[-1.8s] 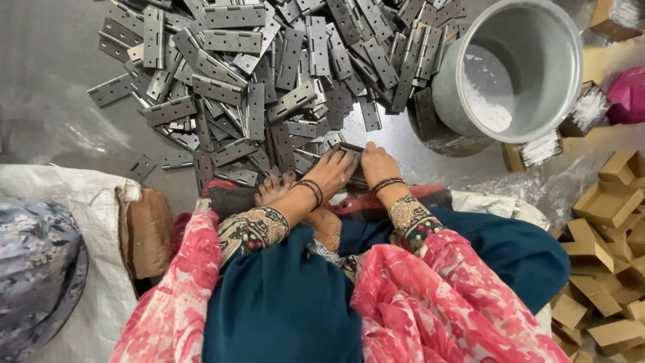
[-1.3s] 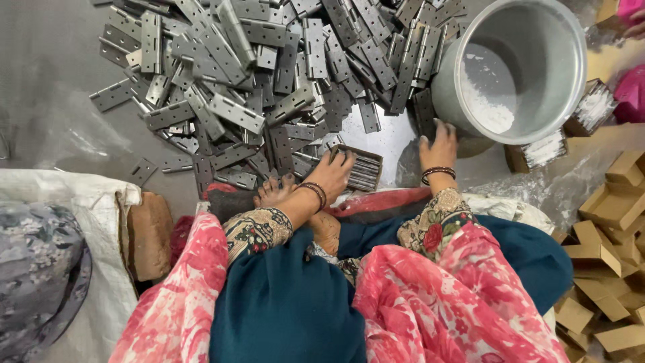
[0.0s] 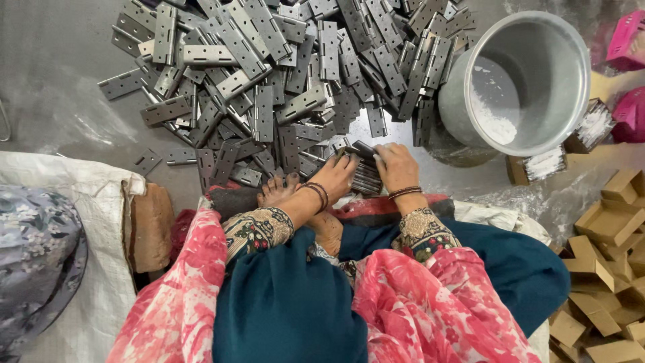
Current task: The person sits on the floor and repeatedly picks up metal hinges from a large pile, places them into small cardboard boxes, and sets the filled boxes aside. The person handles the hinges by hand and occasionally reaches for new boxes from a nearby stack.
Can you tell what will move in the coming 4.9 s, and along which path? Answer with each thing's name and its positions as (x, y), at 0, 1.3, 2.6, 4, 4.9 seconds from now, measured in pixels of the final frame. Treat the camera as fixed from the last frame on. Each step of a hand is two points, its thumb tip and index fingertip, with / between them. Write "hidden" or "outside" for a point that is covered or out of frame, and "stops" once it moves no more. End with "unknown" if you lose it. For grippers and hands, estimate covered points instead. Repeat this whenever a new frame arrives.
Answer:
steel hinge: (423, 122) (416, 132) (380, 173) hidden hidden
right hand: (378, 157)/(376, 147) (403, 150)/(432, 130) (397, 175)/(390, 167) (394, 173)/(394, 164) (373, 165)/(376, 159)

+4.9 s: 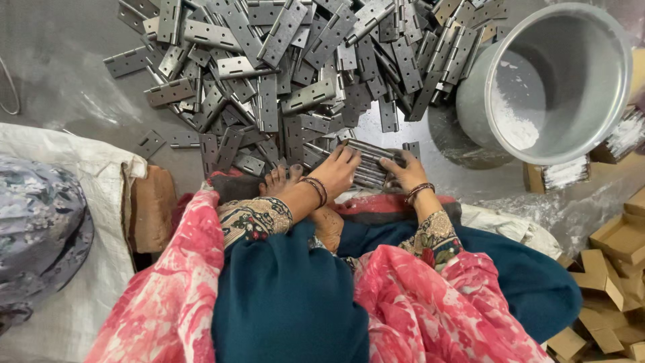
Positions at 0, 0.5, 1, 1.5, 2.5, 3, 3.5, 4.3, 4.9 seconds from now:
small open cardboard box: (370, 166) (371, 170) (368, 165) (368, 165) (365, 167) (363, 171) (480, 194) (598, 168) (598, 168)
small open cardboard box: hidden hidden hidden hidden hidden hidden hidden (611, 304) (612, 291)
left hand: (346, 179)/(349, 165) (341, 183)/(352, 161) (345, 184)/(361, 160) (345, 182)/(361, 159) (346, 175)/(363, 137) (348, 172)/(366, 146) (345, 164)/(368, 138) (335, 155)/(342, 144) (333, 156)/(355, 143)
right hand: (383, 162)/(388, 155) (390, 157)/(399, 150) (485, 104)/(492, 90) (479, 100)/(476, 96) (378, 181)/(371, 163) (358, 192)/(360, 153) (464, 213)/(455, 167) (571, 213)/(583, 194) (609, 253)/(623, 245)

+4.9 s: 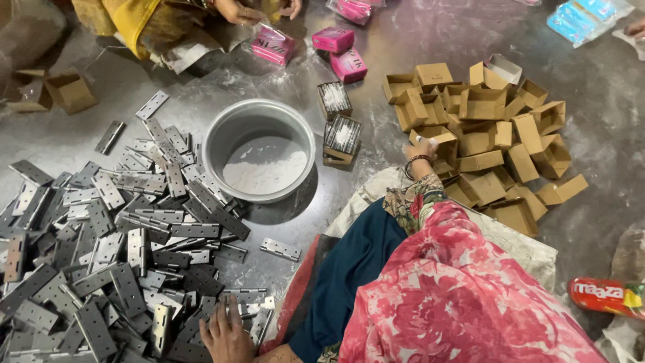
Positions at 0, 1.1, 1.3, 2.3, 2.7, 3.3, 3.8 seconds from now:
small open cardboard box: (441, 148) (235, 293) (241, 289) (243, 284) (248, 285) (249, 283) (243, 281)
steel hinge: (280, 250) (271, 242) (280, 234) hidden hidden hidden hidden
steel hinge: hidden hidden hidden hidden (227, 242) (274, 213) (253, 284)
left hand: (234, 321)/(233, 296) (255, 312)/(245, 284) (252, 308)/(249, 298) (257, 308)/(253, 299) (257, 298)/(253, 288) (259, 296)/(256, 292) (258, 299)/(256, 293)
right hand: (415, 135)/(413, 123) (263, 254)/(253, 249) (278, 250)/(268, 227) (264, 288)/(264, 286) (233, 245)/(234, 236) (278, 220)/(280, 214) (269, 279)/(256, 277)

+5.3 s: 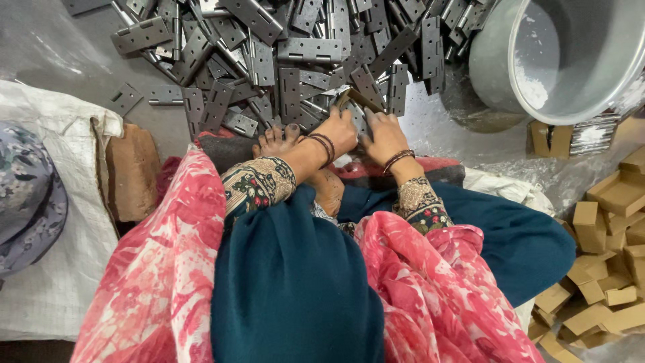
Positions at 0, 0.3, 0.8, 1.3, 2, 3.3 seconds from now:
steel hinge: (360, 120) (360, 121) (361, 106) (361, 138) hidden hidden
right hand: (364, 137)/(368, 110) (364, 137)/(369, 114) (372, 123)/(375, 119) (365, 138)/(359, 132) (397, 109)/(417, 98) (373, 95)/(392, 85)

